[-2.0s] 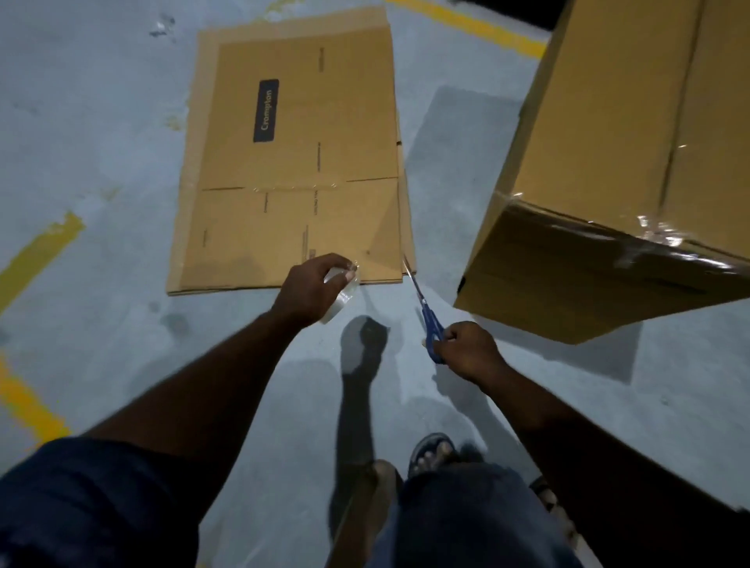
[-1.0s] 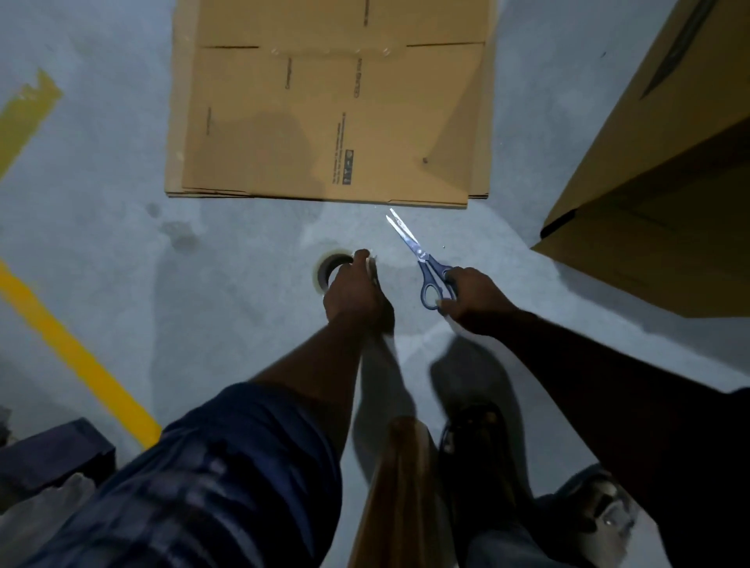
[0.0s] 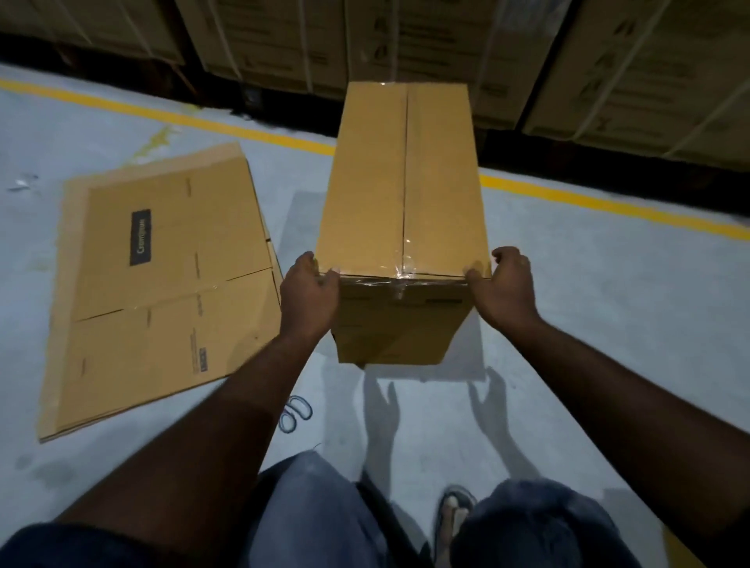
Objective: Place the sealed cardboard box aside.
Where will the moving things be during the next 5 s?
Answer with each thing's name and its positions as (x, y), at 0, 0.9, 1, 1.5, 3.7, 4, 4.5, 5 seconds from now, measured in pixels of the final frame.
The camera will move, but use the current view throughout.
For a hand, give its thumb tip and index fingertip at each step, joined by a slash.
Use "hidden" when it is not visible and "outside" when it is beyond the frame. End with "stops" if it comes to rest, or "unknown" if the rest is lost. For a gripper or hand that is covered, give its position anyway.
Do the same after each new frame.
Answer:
brown Crompton cardboard box: (404, 223) (414, 219) (428, 243) (439, 282) (419, 287) (431, 289) (430, 294) (424, 293)
left hand: (333, 264)/(318, 260) (330, 219)/(315, 188) (323, 235)/(322, 199) (360, 362)/(357, 318) (288, 315)/(286, 298) (283, 273)/(274, 277) (311, 325)/(308, 262) (285, 303)/(289, 279)
right hand: (469, 268)/(494, 255) (401, 307)/(422, 324) (378, 345)/(392, 358) (455, 316)/(461, 335) (562, 340)/(572, 300) (607, 270)/(598, 287) (582, 312)/(587, 262) (505, 273)/(514, 228)

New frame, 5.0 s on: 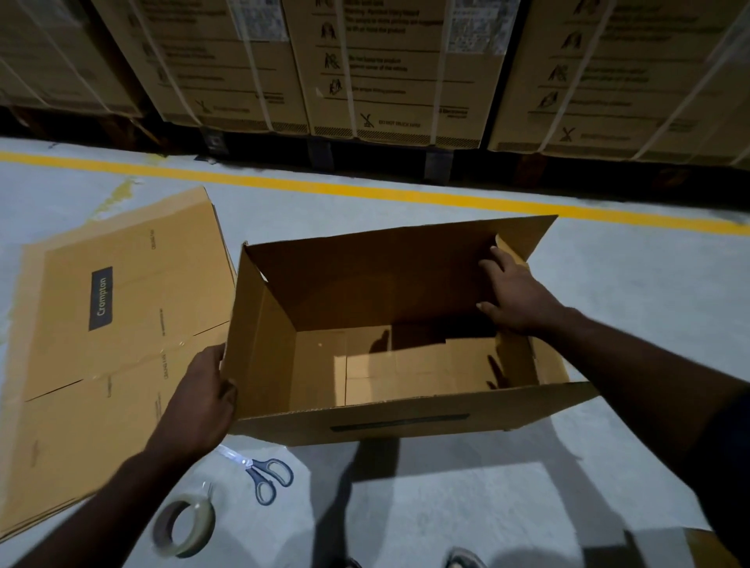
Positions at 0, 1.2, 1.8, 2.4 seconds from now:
left hand: (230, 375)/(235, 345) (297, 358)/(312, 373) (294, 319)/(294, 336) (328, 356)/(305, 331)
right hand: (480, 306)/(484, 257) (453, 291)/(477, 236) (465, 302)/(488, 283) (471, 348)/(481, 298)

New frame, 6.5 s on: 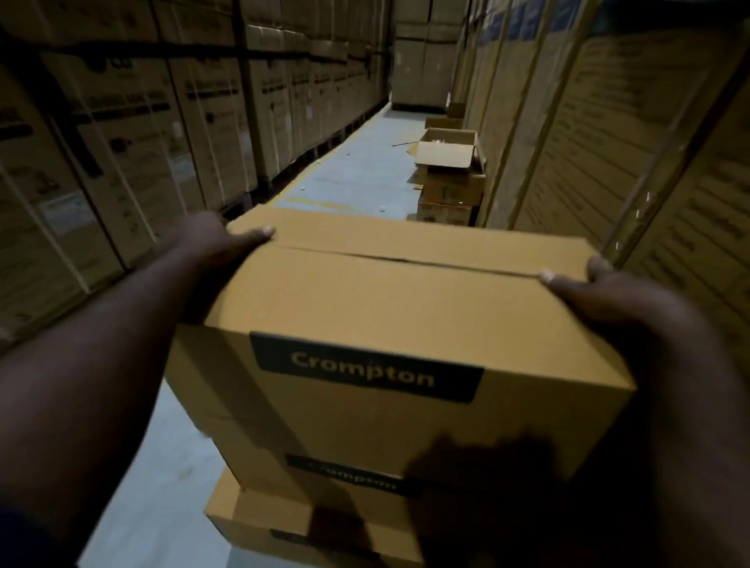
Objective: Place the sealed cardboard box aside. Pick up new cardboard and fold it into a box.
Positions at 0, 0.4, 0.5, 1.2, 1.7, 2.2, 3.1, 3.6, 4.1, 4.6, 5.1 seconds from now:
brown Crompton cardboard box: (404, 334) (397, 348) (386, 350) (316, 363) hidden hidden hidden hidden hidden hidden hidden
left hand: (281, 235)/(231, 250) (287, 255)/(269, 254) (305, 266)/(287, 258) outside unknown
right hand: (519, 289)/(568, 276) (533, 295)/(573, 288) (526, 291)/(557, 283) (88, 324)/(146, 260) unknown

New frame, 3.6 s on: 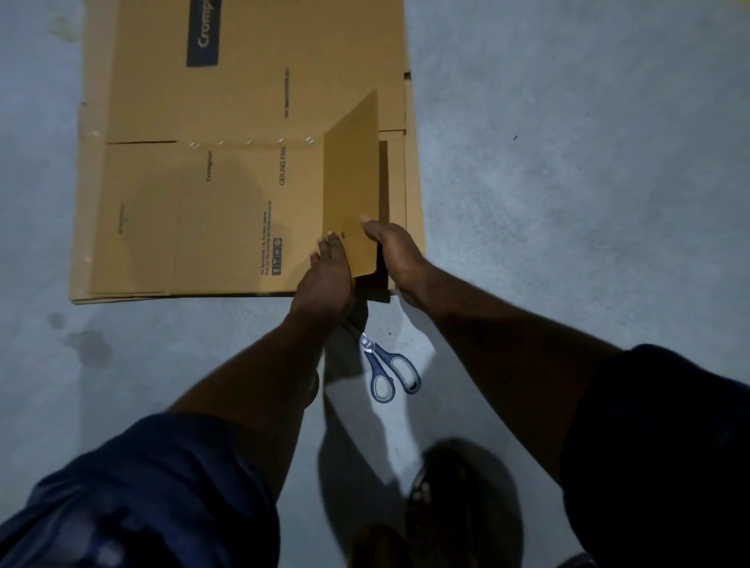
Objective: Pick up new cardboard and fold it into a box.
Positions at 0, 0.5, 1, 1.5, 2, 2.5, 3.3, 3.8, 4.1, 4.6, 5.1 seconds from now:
left hand: (351, 278)/(332, 231) (353, 290)/(346, 219) (586, 199)/(662, 2) unknown
right hand: (368, 211)/(368, 228) (396, 197)/(404, 201) outside unknown

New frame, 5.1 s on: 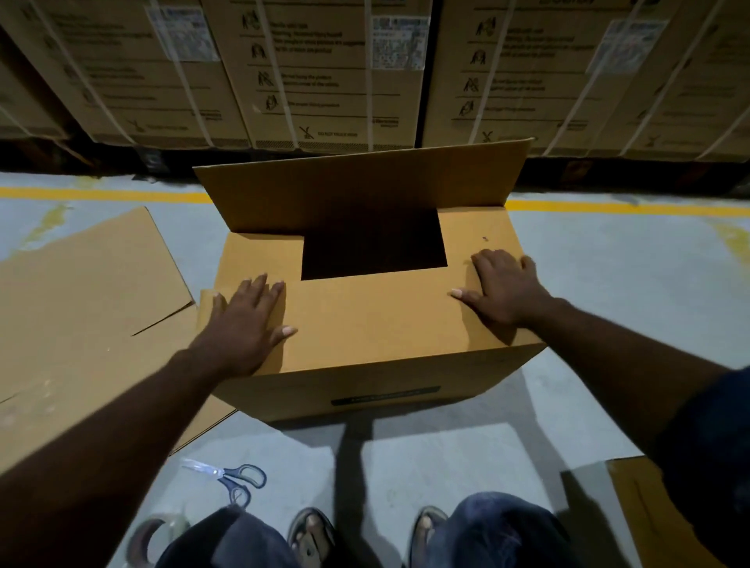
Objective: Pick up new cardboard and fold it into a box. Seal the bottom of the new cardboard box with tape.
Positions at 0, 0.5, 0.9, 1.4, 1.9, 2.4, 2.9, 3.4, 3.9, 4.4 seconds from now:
roll of clear packing tape: (157, 541) (157, 541) (157, 541) (157, 541) (157, 541) (157, 541) (138, 544) (163, 486) (204, 286) (480, 267)
brown Crompton cardboard box: (369, 293) (365, 288) (364, 289) (375, 301) (384, 303) (327, 317) (268, 358) (294, 318) (380, 308) (432, 325)
left hand: (292, 326)/(277, 281) (287, 322)/(276, 289) (286, 320)/(274, 287) (283, 322)/(270, 301) (275, 318)/(264, 291) (139, 385)/(130, 364) (181, 526)/(160, 523) (163, 477)/(157, 468) (251, 261)/(246, 259) (524, 248)/(515, 246)
right hand: (456, 291)/(475, 260) (418, 244)/(432, 191) (338, 196)/(354, 147) (343, 299)/(352, 267) (284, 315)/(292, 279) (207, 324)/(231, 283) (189, 320)/(220, 274) (192, 314)/(220, 271) (321, 288)/(335, 257) (509, 277)/(510, 260)

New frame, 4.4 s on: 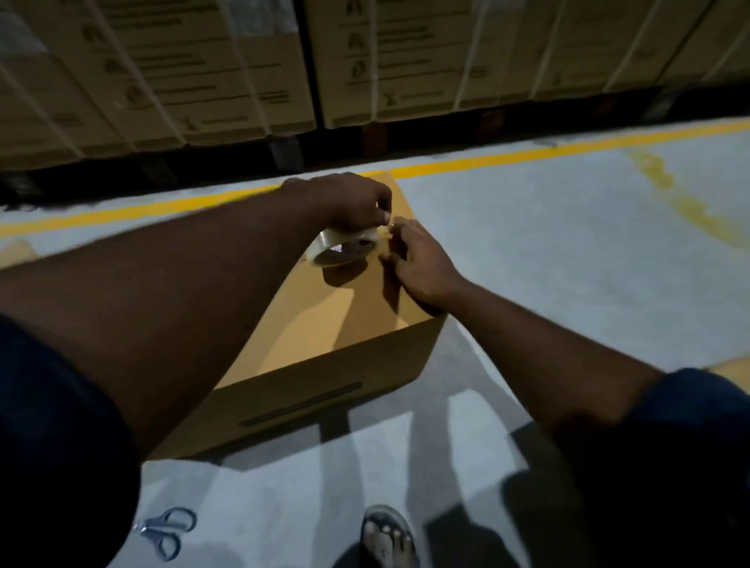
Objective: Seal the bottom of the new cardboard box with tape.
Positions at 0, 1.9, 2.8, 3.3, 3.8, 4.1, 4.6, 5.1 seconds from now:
roll of clear packing tape: (342, 246) hidden hidden hidden (277, 260) (299, 269) (288, 270) (163, 286)
brown Crompton cardboard box: (311, 322) (342, 322) (342, 322) (289, 325) (263, 323) (291, 327) (273, 326) (219, 326)
right hand: (388, 250)/(390, 230) (424, 225)/(417, 232) unknown

